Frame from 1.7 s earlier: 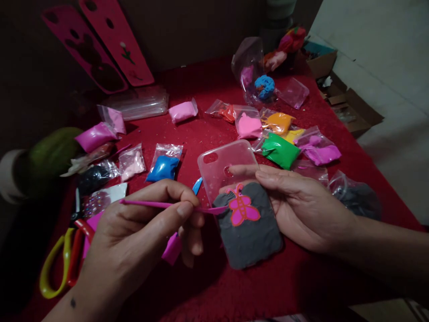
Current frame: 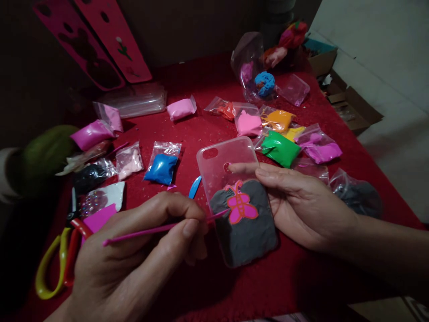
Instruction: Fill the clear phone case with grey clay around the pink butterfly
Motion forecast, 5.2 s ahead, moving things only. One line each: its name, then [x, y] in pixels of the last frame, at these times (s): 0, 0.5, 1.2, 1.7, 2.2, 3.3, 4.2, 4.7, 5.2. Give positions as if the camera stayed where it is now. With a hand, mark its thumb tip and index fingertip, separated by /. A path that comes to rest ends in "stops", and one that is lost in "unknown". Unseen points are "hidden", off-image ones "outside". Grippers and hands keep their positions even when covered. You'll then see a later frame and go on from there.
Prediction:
pink plastic sculpting tool: [170, 227] [177, 236] [171, 230] [176, 213] [176, 210] stops
left hand: [193, 215]/[207, 236] [195, 229]/[212, 238] [196, 221]/[209, 238] [197, 213]/[208, 226] [199, 206]/[206, 219] [200, 205]/[203, 218] [198, 203]/[201, 216] [196, 206]/[202, 220] [200, 204]/[204, 218]

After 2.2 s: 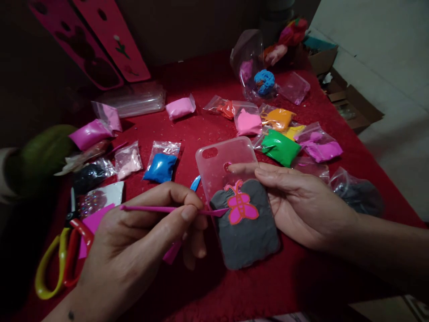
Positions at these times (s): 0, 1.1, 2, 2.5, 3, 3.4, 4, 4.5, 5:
pink plastic sculpting tool: [175, 210] [172, 208] [170, 208] [172, 208] [173, 208] [176, 207] [176, 205] [180, 210] [190, 213]
left hand: [199, 206]/[205, 219] [200, 205]/[202, 218] [197, 203]/[200, 216] [195, 205]/[201, 220] [199, 204]/[203, 217] [199, 204]/[204, 218] [196, 201]/[201, 215] [202, 207]/[204, 221] [209, 206]/[215, 223]

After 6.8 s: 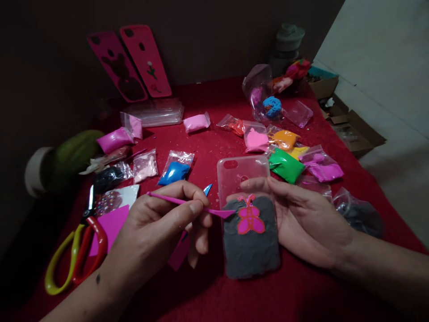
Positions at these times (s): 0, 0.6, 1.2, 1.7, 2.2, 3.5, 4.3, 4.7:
pink plastic sculpting tool: [192, 204] [198, 211] [192, 206] [194, 213] stops
left hand: [207, 203]/[208, 212] [213, 211]/[208, 216] [215, 205]/[207, 212] [218, 216]/[211, 217] [224, 214]/[221, 222] [222, 217]/[221, 224] [219, 210]/[220, 223] [222, 211]/[223, 224]
right hand: [262, 179]/[247, 185] [258, 181]/[239, 180] [255, 185]/[236, 186] stops

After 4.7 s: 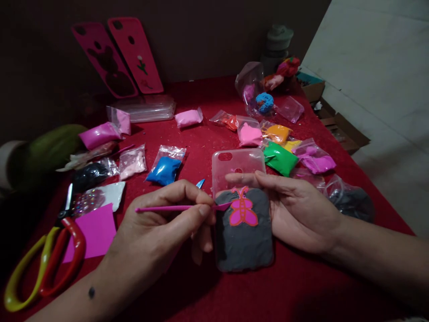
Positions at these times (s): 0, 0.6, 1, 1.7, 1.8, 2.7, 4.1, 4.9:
pink plastic sculpting tool: [184, 208] [180, 204] [177, 203] [184, 201] [186, 200] [185, 201] [181, 197] [208, 199]
left hand: [214, 203]/[215, 217] [210, 200]/[210, 211] [210, 200]/[207, 209] [211, 199]/[210, 210] [211, 199]/[210, 211] [210, 203]/[208, 209] [200, 195]/[199, 199] [189, 190]/[202, 179]
right hand: [250, 176]/[232, 179] [251, 177]/[230, 178] [250, 177]/[231, 180] [251, 178]/[232, 186] [251, 178]/[232, 186] [250, 180]/[230, 190] [250, 181]/[231, 189] [252, 177]/[234, 183]

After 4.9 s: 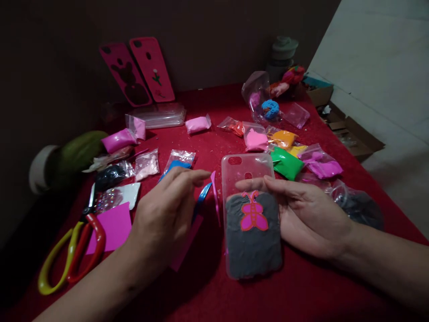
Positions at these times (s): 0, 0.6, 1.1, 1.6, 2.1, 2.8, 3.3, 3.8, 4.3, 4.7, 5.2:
clear phone case with grey clay and pink butterfly: [251, 214] [244, 223] [246, 222] [245, 223] [243, 228] [242, 228] [243, 227] [244, 228] [244, 227] [244, 231] [246, 231]
left hand: [199, 191]/[211, 181] [236, 211]/[227, 227] [233, 212]/[229, 223] [239, 221]/[228, 223] [236, 218]/[228, 231] [234, 214]/[224, 230] [234, 212]/[225, 229] [234, 213]/[225, 231] [238, 223]/[229, 224] [241, 223]/[232, 231] [240, 225]/[232, 233]
right hand: [258, 180]/[241, 186] [257, 192]/[237, 198] [258, 189]/[238, 195] [257, 190]/[237, 196] [254, 196]/[233, 204] [253, 198]/[231, 205] [252, 197]/[232, 198] [252, 198]/[234, 198] [253, 194]/[234, 195] [251, 200]/[233, 200] [249, 214]/[241, 212]

